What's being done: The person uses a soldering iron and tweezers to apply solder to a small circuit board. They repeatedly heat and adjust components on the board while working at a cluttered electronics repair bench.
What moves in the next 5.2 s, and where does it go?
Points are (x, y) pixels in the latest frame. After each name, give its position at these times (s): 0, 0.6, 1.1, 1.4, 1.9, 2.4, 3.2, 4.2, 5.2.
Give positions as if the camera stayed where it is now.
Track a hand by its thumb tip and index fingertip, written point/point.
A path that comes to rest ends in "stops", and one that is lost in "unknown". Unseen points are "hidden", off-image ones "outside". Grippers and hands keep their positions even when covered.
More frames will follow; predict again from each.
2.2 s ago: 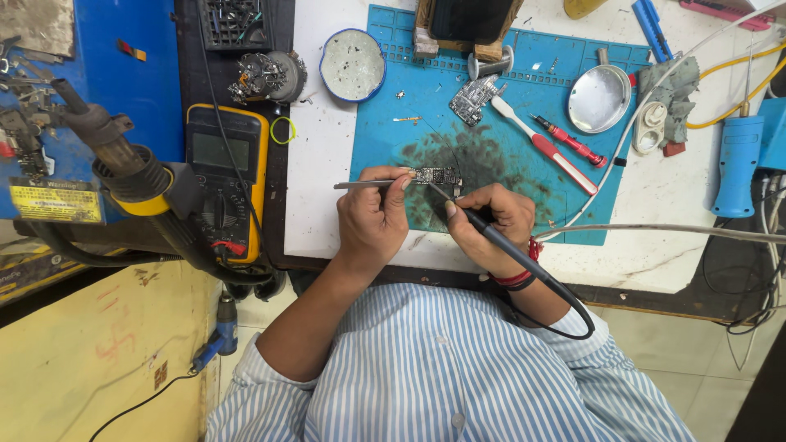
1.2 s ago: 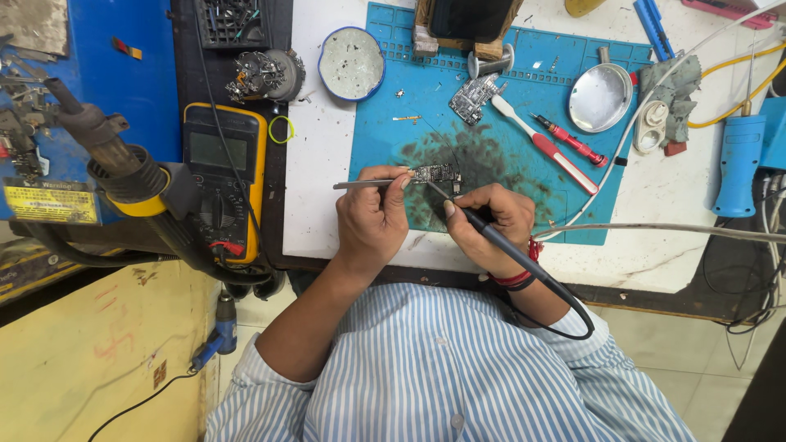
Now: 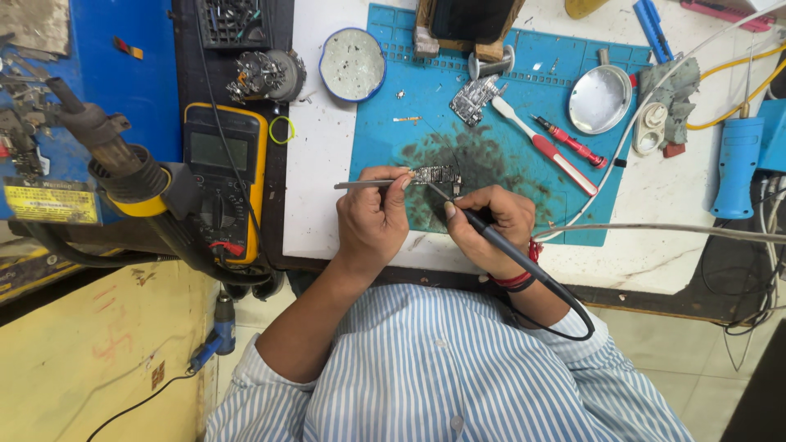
dark-handled soldering iron: (501, 242) (484, 216) (475, 208) (496, 218) (501, 232) stops
left hand: (406, 177)/(400, 174) (405, 167)/(402, 161) (411, 165)/(407, 158) (408, 166)/(404, 161) (410, 169)/(404, 165) stops
right hand: (451, 204)/(463, 206) (457, 182)/(463, 160) (450, 183)/(465, 151) (461, 181)/(472, 170) (455, 197)/(467, 198) stops

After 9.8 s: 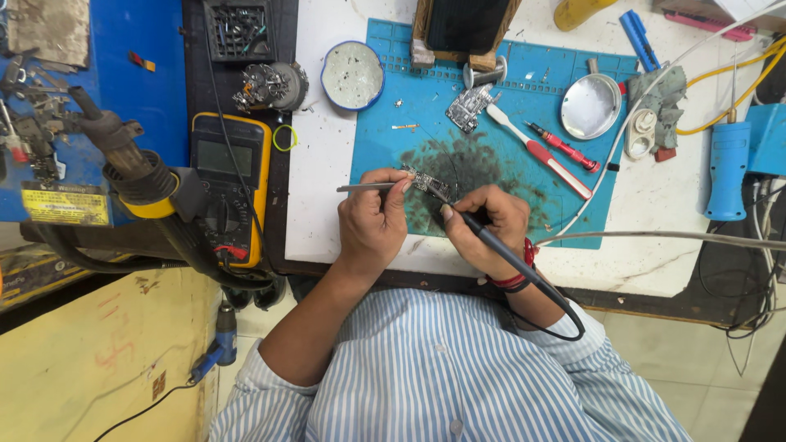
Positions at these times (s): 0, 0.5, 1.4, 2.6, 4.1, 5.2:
dark-handled soldering iron: (496, 244) (496, 243) (496, 243) (477, 236) (505, 241) (505, 242)
small narrow circuit board: (429, 184) (429, 184) (427, 185) (422, 169) (425, 176) (424, 179)
right hand: (449, 207)/(463, 210) (451, 208)/(464, 211) (454, 205)/(467, 208) (447, 198)/(448, 182) (459, 208)/(468, 208) (461, 208)/(469, 206)

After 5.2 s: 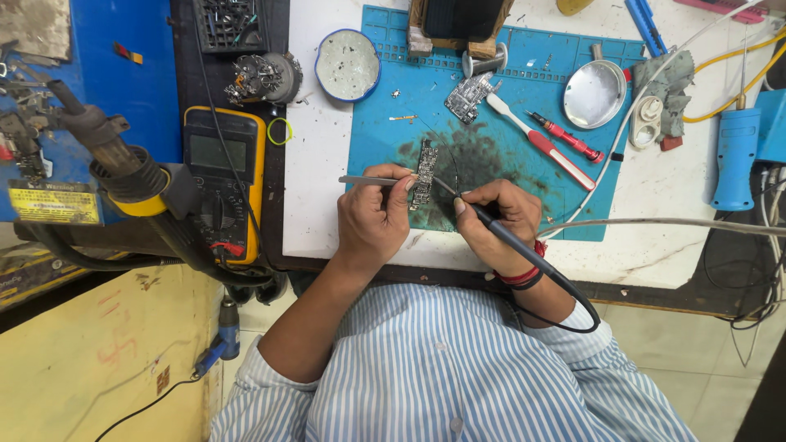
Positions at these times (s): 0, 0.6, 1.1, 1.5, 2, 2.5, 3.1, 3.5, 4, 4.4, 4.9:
dark-handled soldering iron: (506, 236) (506, 233) (505, 233) (505, 228) (448, 198) (478, 202) (492, 235) stops
metal tweezers: (379, 180) (379, 180) (378, 180) (377, 177) (342, 167) (355, 165) (367, 168) (372, 170) stops
small narrow circuit board: (424, 173) (424, 173) (424, 174) (424, 171) (420, 170) (426, 157) (425, 162) (429, 163) stops
left hand: (410, 177)/(404, 174) (410, 176)/(404, 173) (410, 176)/(404, 174) (409, 174)/(403, 171) (371, 160)/(366, 152) (388, 159)/(382, 151) (396, 161)/(389, 159) (401, 166)/(395, 163) stops
right hand: (461, 202)/(470, 199) (464, 199)/(470, 196) (462, 199)/(469, 196) (463, 193)/(469, 189) (447, 180)/(427, 143) (444, 173)/(453, 138) (447, 194)/(459, 193) (452, 197)/(464, 199) stops

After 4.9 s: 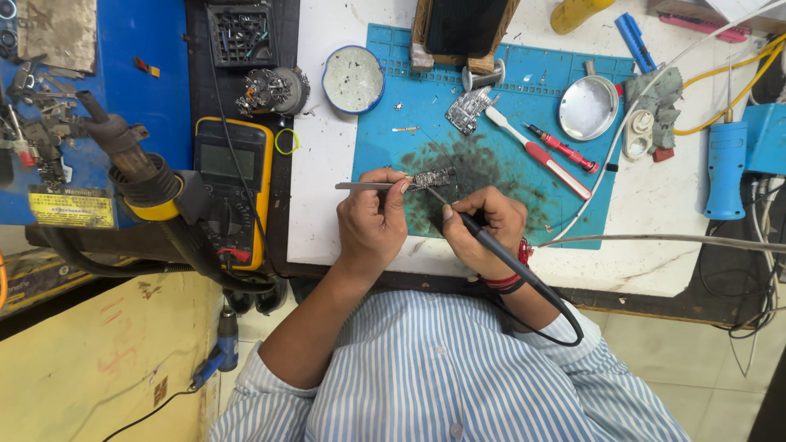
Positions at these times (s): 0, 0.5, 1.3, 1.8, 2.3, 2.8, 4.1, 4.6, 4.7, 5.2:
dark-handled soldering iron: (495, 248) (495, 247) (466, 234) (483, 221) (372, 117) outside outside stops
metal tweezers: (375, 185) (375, 185) (369, 173) (356, 171) (309, 279) (367, 255) (489, 193) (472, 208) (472, 207) (480, 198)
small narrow circuit board: (431, 178) (432, 178) (426, 177) (415, 171) stops
round blue tin of flux paste: (352, 80) (352, 80) (352, 80) (352, 80) hidden hidden (370, 117) (415, 183) (417, 184) (412, 177)
left hand: (403, 181)/(398, 178) (405, 179)/(399, 177) (400, 169)/(394, 167) (383, 167)/(380, 157) (335, 273)/(334, 263) (391, 254)/(391, 243) (387, 139)/(335, 84) (426, 200)/(386, 153) (427, 201)/(388, 154) (423, 195)/(383, 144)
right hand: (449, 208)/(462, 210) (451, 206)/(462, 210) (434, 187)/(440, 167) (449, 171)/(469, 151) unknown

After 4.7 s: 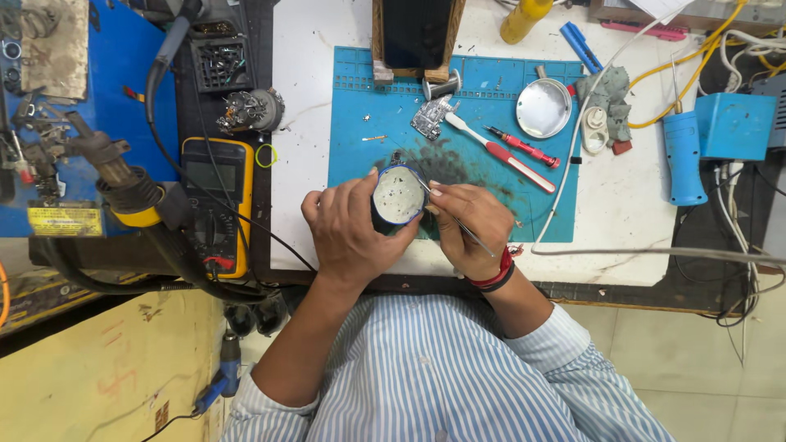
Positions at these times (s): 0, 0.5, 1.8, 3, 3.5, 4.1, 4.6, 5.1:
small narrow circuit board: (397, 158) (397, 158) (397, 158) (397, 158) (388, 187) stops
round blue tin of flux paste: (398, 198) (394, 192) (400, 190) (351, 142) stops
left hand: (416, 216)/(374, 174) (411, 211)/(369, 165) (417, 212)/(377, 163) (402, 215)/(382, 190) (408, 221)/(393, 204) stops
right hand: (433, 203)/(436, 194) (440, 201)/(444, 190) (438, 200)/(445, 189) (453, 215)/(454, 201) (451, 217)/(453, 212) stops

